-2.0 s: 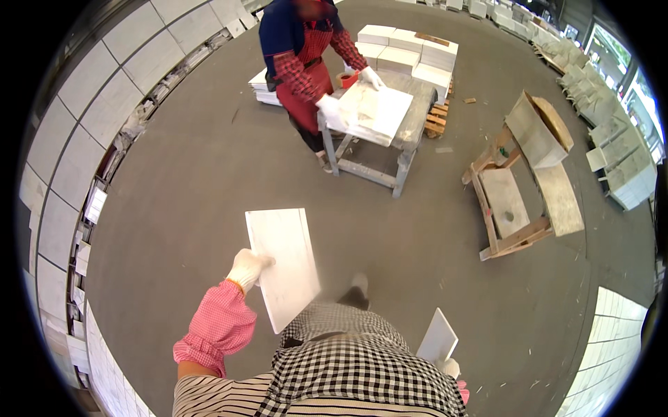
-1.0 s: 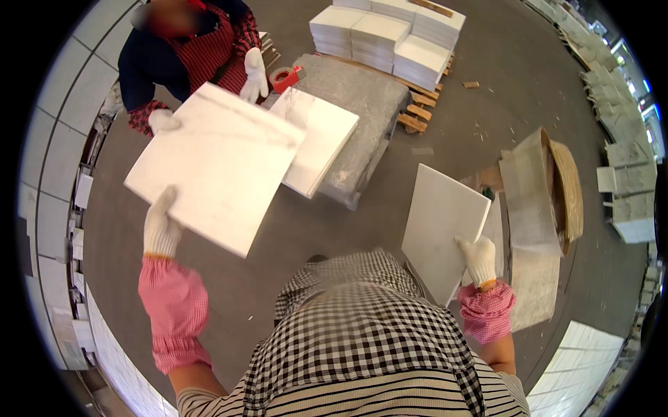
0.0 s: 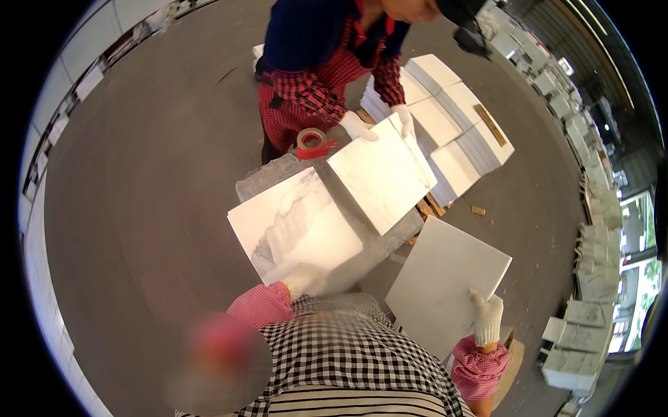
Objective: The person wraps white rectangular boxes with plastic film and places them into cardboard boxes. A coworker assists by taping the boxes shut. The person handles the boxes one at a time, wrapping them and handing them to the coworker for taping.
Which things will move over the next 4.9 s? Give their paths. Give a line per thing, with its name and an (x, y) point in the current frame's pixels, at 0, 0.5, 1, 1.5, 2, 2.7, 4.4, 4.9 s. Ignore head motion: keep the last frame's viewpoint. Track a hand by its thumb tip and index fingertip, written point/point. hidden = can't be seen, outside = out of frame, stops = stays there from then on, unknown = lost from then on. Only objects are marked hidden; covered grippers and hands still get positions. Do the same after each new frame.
plain white square tile: (447, 284) (422, 226) (321, 220) (285, 226) (312, 224) (503, 346) stops
left hand: (323, 271)/(325, 279) (344, 259)/(339, 253) (278, 252)/(280, 249) (249, 268)/(249, 277) (243, 256)/(252, 265) (230, 190)/(237, 198) unknown
right hand: (473, 291)/(471, 292) (447, 234)/(452, 238) (358, 181)/(359, 185) (315, 218)/(327, 212) (296, 246)/(300, 232) (493, 372)/(495, 369) (521, 391)/(516, 390) (498, 378)/(503, 374)

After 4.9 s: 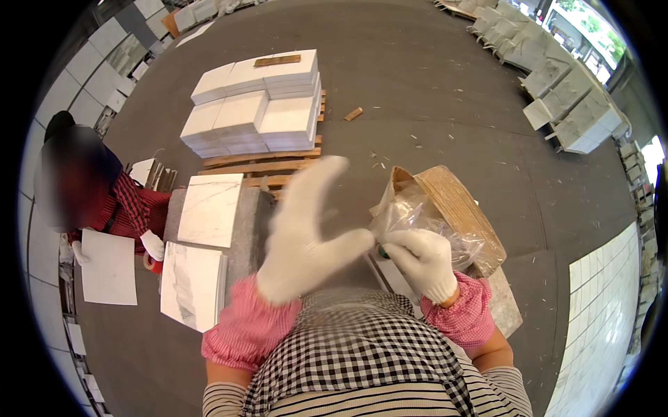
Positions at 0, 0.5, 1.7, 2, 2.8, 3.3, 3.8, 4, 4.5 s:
clear plastic film sheet: (423, 224) (388, 214) (213, 190) (215, 207) (213, 209) (206, 204) (213, 204) (217, 204) (214, 186)
left hand: (357, 242)/(338, 166) (335, 233)/(338, 228) (197, 219)/(199, 220) (193, 233)/(196, 234) (203, 222)/(188, 229) (198, 217)/(184, 221) (199, 221)/(185, 222) (201, 219)/(188, 222) (201, 244)/(188, 245)
right hand: (389, 248)/(388, 237) (362, 247)/(362, 241) (225, 214)/(227, 213) (217, 229)/(217, 228) (219, 241)/(221, 241) (216, 194)/(214, 185) (230, 175)/(232, 175) (235, 171)/(233, 168) (229, 187)/(224, 177)

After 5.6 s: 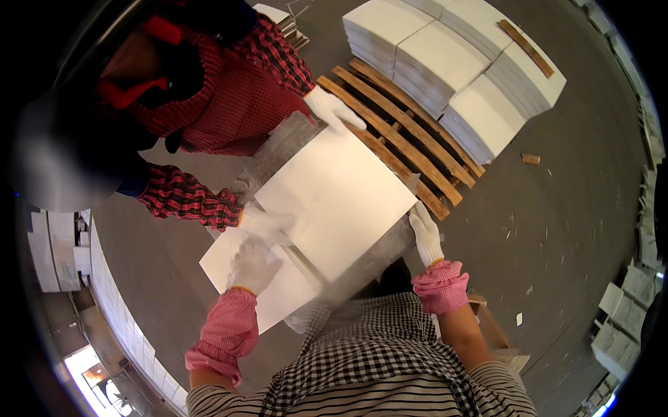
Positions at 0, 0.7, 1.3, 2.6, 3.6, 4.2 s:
clear plastic film sheet: hidden hidden (476, 402) outside outside outside
left hand: (278, 261)/(265, 245) (362, 236)/(362, 218) (416, 278)/(420, 263) (491, 416)/(491, 410) (472, 411)/(478, 400) outside
right hand: (413, 215)/(416, 201) (421, 338)/(427, 324) outside/(472, 415) outside outside outside

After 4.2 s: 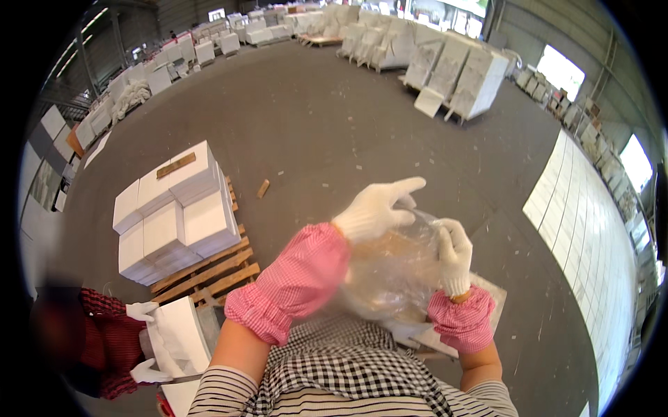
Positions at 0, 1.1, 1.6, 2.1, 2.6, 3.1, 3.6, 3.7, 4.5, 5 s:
clear plastic film sheet: (391, 266) (264, 214) (150, 179) (152, 250) (167, 309) (175, 339) (183, 340) (184, 339) (180, 336) (187, 330)
left hand: (410, 220)/(417, 174) (240, 168)/(232, 176) (154, 210)/(157, 211) (146, 283)/(149, 286) (174, 347)/(175, 348) (176, 373)/(175, 372) (175, 358)/(176, 370) (175, 352)/(175, 371) (174, 350)/(168, 371) (174, 350)/(172, 366)
right hand: (439, 230)/(431, 226) (240, 178)/(239, 138) (163, 212)/(164, 185) (166, 264)/(165, 265) (185, 320)/(187, 320) (192, 351)/(193, 351) (195, 356)/(197, 355) (198, 358)/(198, 357) (185, 319)/(189, 316) (184, 291)/(185, 279)

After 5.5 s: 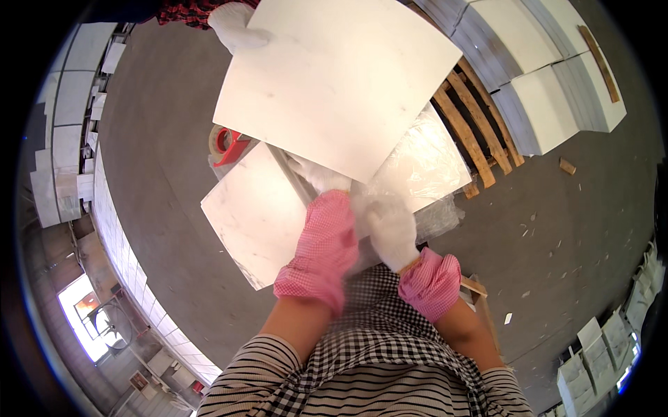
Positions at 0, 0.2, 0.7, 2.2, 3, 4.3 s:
clear plastic film sheet: (412, 172) (414, 181) (434, 195) hidden hidden hidden
left hand: (344, 141)/(307, 126) (299, 150)/(301, 125) (320, 145)/(296, 121) outside/(436, 406) outside outside/(467, 415)
right hand: (370, 222)/(370, 215) (350, 261)/(355, 258) (411, 222)/(414, 215) outside outside outside

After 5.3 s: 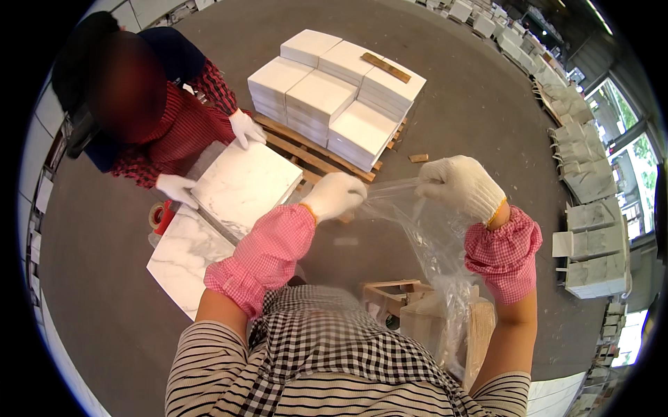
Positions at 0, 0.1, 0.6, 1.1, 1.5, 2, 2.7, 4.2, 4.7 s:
clear plastic film sheet: (417, 217) (412, 212) (388, 210) (357, 242) (413, 297) (403, 334) (398, 293) (257, 173) (250, 196)
left hand: (359, 196)/(361, 197) (352, 182)/(353, 184) (329, 158)/(334, 156) (340, 247)/(343, 247) (430, 354)/(427, 353) (414, 341)/(408, 342) (409, 253)/(406, 253) (215, 187)/(213, 178) (205, 203)/(206, 195)
right hand: (426, 190)/(429, 186) (426, 184)/(429, 181) (411, 295)/(422, 260) (475, 289)/(478, 278) (500, 276)/(497, 264) (450, 361)/(453, 347) (446, 340)/(455, 327) (251, 210)/(252, 206) (242, 235)/(240, 224)

